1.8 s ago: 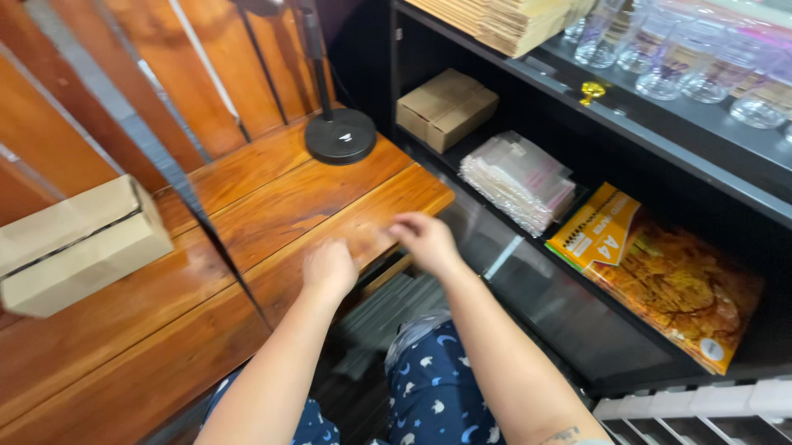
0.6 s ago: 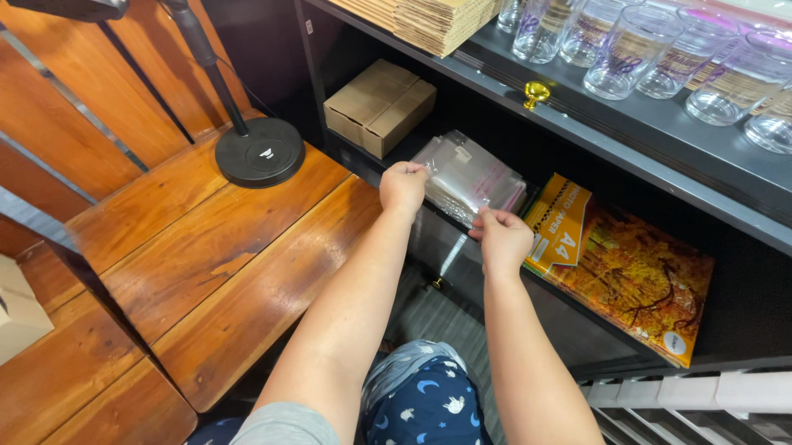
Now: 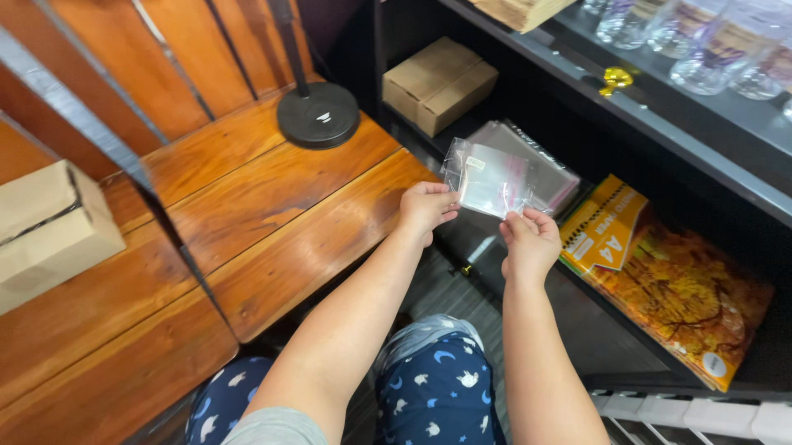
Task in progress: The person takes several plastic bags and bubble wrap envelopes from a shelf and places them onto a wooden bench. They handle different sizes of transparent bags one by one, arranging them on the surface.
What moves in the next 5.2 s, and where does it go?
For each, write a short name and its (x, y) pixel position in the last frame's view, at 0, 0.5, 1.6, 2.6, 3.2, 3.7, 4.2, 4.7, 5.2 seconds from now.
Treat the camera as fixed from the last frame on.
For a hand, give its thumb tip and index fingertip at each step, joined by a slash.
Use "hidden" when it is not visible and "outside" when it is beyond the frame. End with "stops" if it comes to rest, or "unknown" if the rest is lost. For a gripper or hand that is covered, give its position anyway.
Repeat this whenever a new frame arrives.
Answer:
small square pack of clear bags: (491, 180) (337, 157) (256, 185) (258, 180) stops
long pack of clear bags with pink strip: (540, 164) (540, 164) (540, 164) (540, 164) (540, 164) (540, 164) (522, 173) (522, 179) (518, 197)
left hand: (461, 194)/(448, 189) (323, 189)/(309, 182) (236, 217)/(221, 202) (248, 226)/(228, 207) (255, 208)/(238, 197) (415, 194)/(414, 189) (491, 183)/(474, 164) (488, 177)/(468, 166) (479, 187)/(468, 179)
right hand: (511, 214)/(526, 213) (375, 180)/(386, 170) (300, 197)/(300, 180) (302, 194)/(300, 189) (370, 202)/(372, 193) (561, 213)/(570, 209) (557, 204)/(578, 213) (555, 217)/(569, 217) (555, 233)/(567, 232)

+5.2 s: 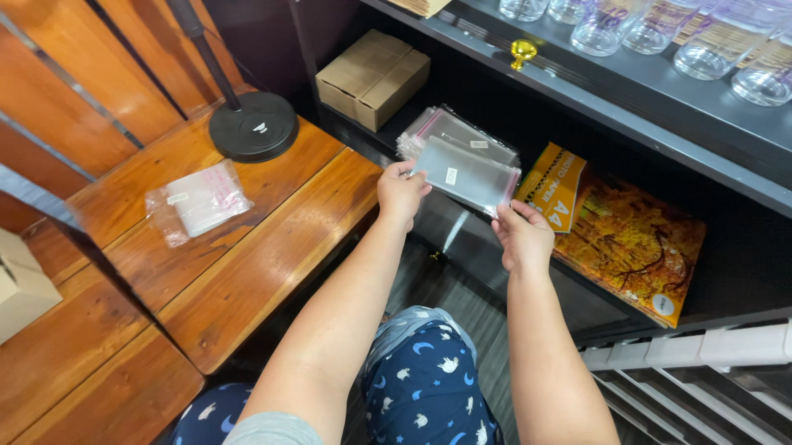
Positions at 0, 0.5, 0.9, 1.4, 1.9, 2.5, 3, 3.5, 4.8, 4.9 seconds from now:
long pack of clear bags with pink strip: (464, 176) (379, 186) (266, 233) (222, 257) (227, 260) (232, 258) (230, 259) (228, 259) (247, 258) (247, 258)
long pack of clear bags with pink strip: (468, 133) (468, 133) (468, 133) (468, 133) (468, 133) (468, 133) (468, 133) (468, 133) (465, 149) (464, 150)
left hand: (422, 172)/(411, 165) (337, 198)/(323, 191) (227, 264)/(212, 263) (192, 301)/(174, 300) (191, 308)/(182, 305) (201, 301)/(189, 296) (200, 303)/(190, 297) (189, 299)/(177, 296) (429, 164)/(415, 134) (427, 165)/(414, 136)
right hand: (501, 206)/(513, 202) (428, 205)/(441, 195) (321, 225)/(330, 210) (278, 239)/(284, 222) (285, 242)/(286, 224) (292, 245)/(293, 230) (291, 245)/(292, 231) (294, 236)/(300, 221) (489, 170)/(503, 179) (488, 172)/(503, 180)

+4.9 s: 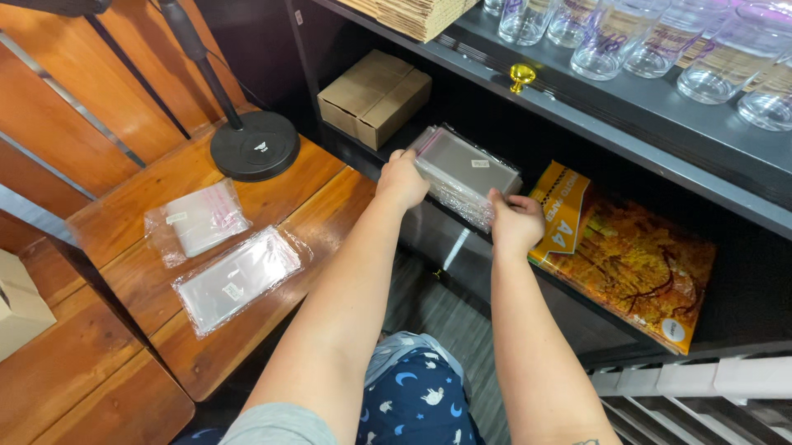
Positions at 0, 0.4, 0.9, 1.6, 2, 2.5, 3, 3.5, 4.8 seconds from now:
long pack of clear bags with pink strip: (465, 168) (464, 172) (462, 185) (406, 196) (294, 214) (227, 263) (230, 274) (234, 271) (248, 272)
left hand: (427, 184)/(415, 155) (420, 184)/(417, 166) (413, 193)/(408, 185) (357, 214)/(350, 203) (249, 257)/(240, 246) (190, 310)/(172, 301) (204, 322)/(186, 313) (202, 324)/(187, 313) (221, 287)/(209, 277)
right hand: (490, 191)/(506, 199) (494, 196)/(508, 201) (497, 209)/(507, 211) (450, 214)/(458, 206) (353, 216)/(358, 206) (286, 249)/(286, 236) (290, 256)/(292, 244) (292, 254)/(293, 243) (340, 215)/(342, 212)

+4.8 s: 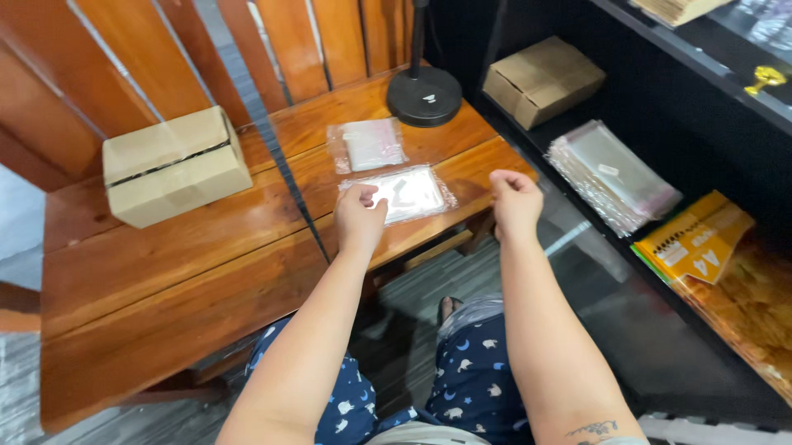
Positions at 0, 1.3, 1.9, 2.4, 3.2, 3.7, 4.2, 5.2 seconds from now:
long pack of clear bags with pink strip: (618, 174) (619, 173) (616, 177) (605, 186) (511, 170) (408, 176) (394, 193) (393, 196)
left hand: (382, 203)/(375, 193) (583, 164)/(572, 148) (575, 166)/(564, 162) (568, 177)/(560, 167) (470, 179)/(458, 166) (370, 195)/(352, 188) (361, 213)/(344, 206) (359, 226)/(350, 213)
right hand: (494, 176)/(495, 174) (642, 204)/(664, 209) (650, 208)/(664, 216) (645, 216)/(661, 220) (562, 191)/(571, 188) (455, 182)/(462, 174) (437, 193)/(443, 186) (440, 202)/(447, 192)

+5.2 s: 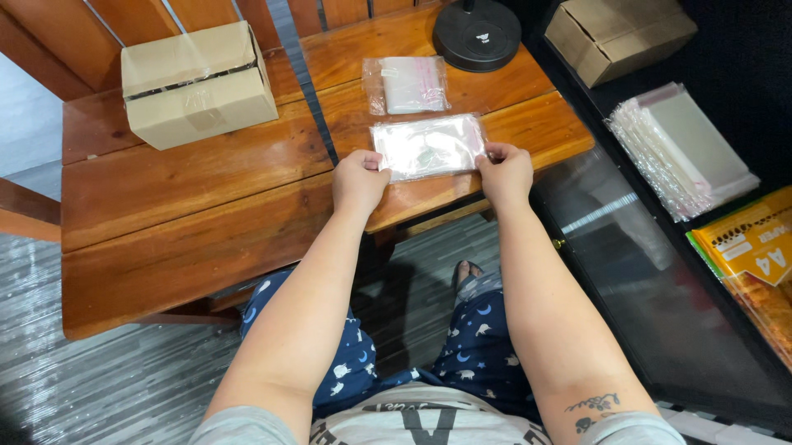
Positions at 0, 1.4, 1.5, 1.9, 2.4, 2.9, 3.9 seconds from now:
long pack of clear bags with pink strip: (689, 147) (689, 147) (689, 147) (689, 147) (684, 148) (689, 149) (650, 174)
left hand: (388, 176)/(380, 161) (382, 163)/(376, 154) (392, 157)/(388, 149) (512, 139)/(513, 134) (642, 130)/(646, 119) (658, 154)/(661, 117) (623, 158)/(609, 147)
right hand: (478, 160)/(488, 149) (520, 148)/(526, 144) (556, 148)/(559, 145) (717, 195)/(726, 193) (729, 180)/(745, 189) (702, 181)/(749, 190) (701, 201)/(734, 215)

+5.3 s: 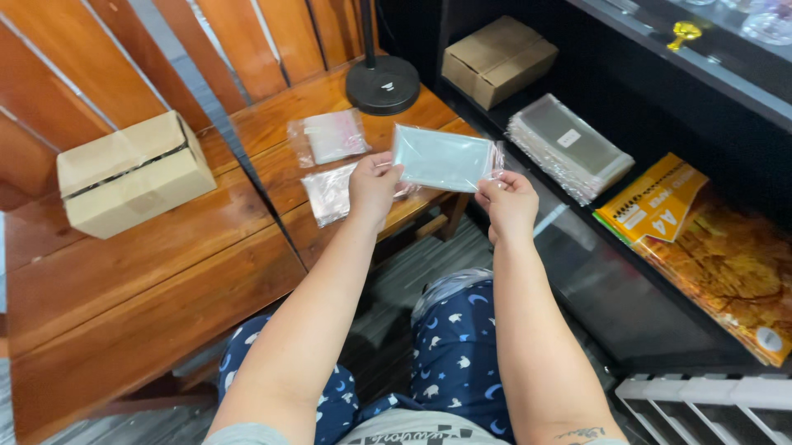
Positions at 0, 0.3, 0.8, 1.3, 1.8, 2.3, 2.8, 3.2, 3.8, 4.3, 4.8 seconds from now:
long pack of clear bags with pink strip: (445, 158) (382, 155) (351, 179) (353, 181) (354, 180) (354, 182) (366, 184) stops
pack of clear bags with white strip and label: (572, 143) (572, 143) (572, 143) (572, 143) (572, 143) (572, 143) (572, 143) (572, 147) (567, 148) (554, 155) (545, 160)
left hand: (400, 165)/(390, 156) (334, 171)/(327, 166) (319, 198)/(309, 193) (320, 204)/(310, 195) (322, 206)/(314, 197) (317, 203)/(308, 192) (468, 158)/(469, 154) (533, 153)/(536, 136) (527, 157)/(535, 133) (527, 146)/(523, 141) (508, 150)/(490, 138)
right hand: (483, 181)/(495, 176) (425, 165)/(433, 156) (394, 177)/(399, 165) (399, 179)/(404, 163) (403, 179)/(402, 171) (403, 175)/(403, 170) (553, 181)/(554, 172) (566, 186)/(592, 167) (562, 183)/(586, 170) (578, 185)/(580, 180) (572, 190)/(595, 195)

